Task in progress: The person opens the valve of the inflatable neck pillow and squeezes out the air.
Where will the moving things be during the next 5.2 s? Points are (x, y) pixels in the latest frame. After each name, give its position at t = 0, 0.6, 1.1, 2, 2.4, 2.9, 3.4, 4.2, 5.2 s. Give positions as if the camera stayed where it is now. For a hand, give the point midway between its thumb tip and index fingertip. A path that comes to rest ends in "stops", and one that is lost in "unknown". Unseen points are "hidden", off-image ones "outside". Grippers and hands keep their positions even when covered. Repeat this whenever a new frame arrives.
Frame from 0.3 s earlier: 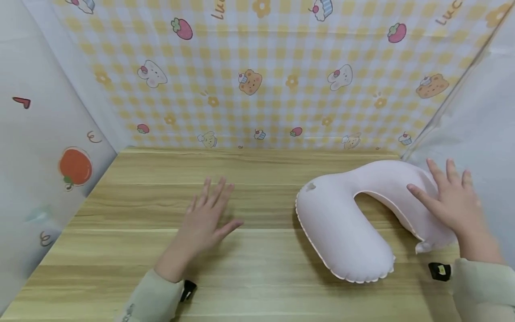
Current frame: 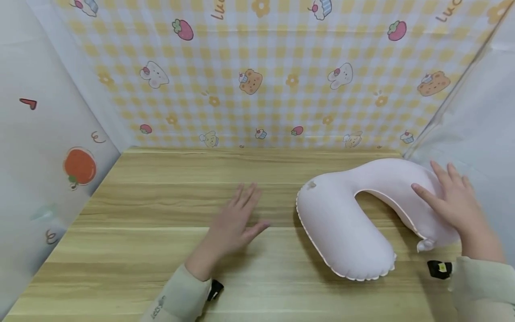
pink inflatable neck pillow: (362, 179) (360, 179) (357, 179) (346, 177) (341, 176) (327, 180) (309, 181) (296, 182) (273, 188)
left hand: (262, 206) (298, 217) (306, 214) unknown
right hand: (425, 173) (427, 176) (423, 178) (411, 179) (403, 179) (394, 181) (374, 185) (358, 191) (338, 209)

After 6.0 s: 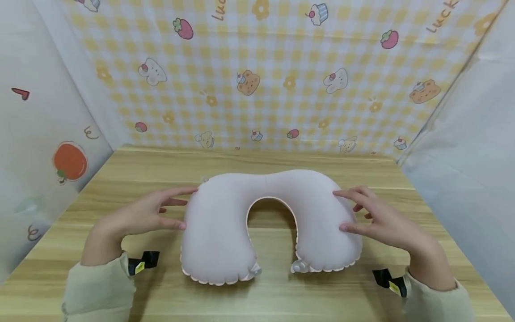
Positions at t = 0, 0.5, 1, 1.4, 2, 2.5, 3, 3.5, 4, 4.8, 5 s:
left hand: (190, 208) (182, 195) (194, 176) (205, 177) (204, 179) (202, 180) (202, 181) (200, 183) (199, 186) (204, 177) (206, 173)
right hand: (335, 211) (335, 189) (296, 155) (254, 157) (224, 175) (219, 181) (219, 183) unknown

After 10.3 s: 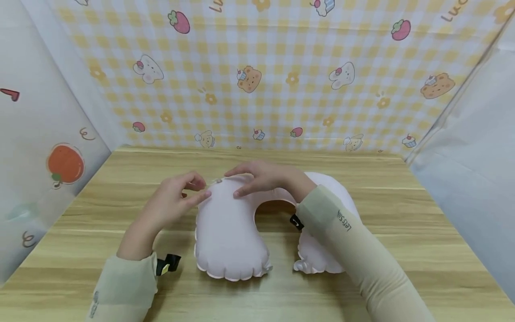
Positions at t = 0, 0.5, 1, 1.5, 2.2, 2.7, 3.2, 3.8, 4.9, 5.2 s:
left hand: (205, 191) (213, 197) (217, 202) (218, 203) (218, 205) (217, 206) (216, 207) (216, 209) stops
right hand: (225, 187) (226, 191) (226, 194) stops

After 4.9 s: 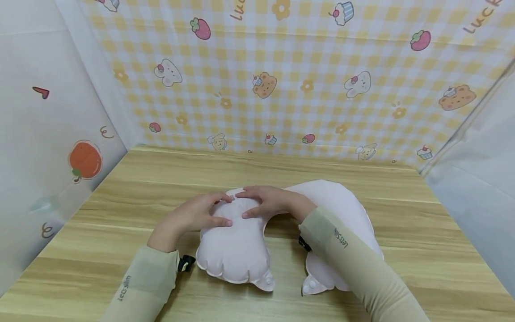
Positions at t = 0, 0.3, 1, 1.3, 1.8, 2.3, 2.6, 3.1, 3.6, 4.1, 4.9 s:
left hand: (228, 214) (228, 214) (228, 216) (226, 215) (222, 216) (224, 226) (225, 227) (225, 228) (225, 229) (226, 230) (226, 233)

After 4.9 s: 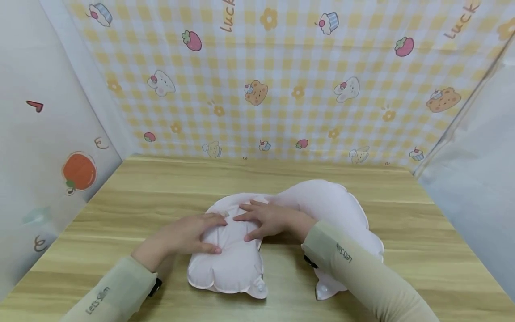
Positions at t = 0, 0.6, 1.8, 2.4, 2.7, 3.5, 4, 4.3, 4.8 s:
left hand: (221, 239) (221, 240) (216, 259) (209, 265) (208, 266) (206, 266) (202, 265) (202, 263) (203, 261)

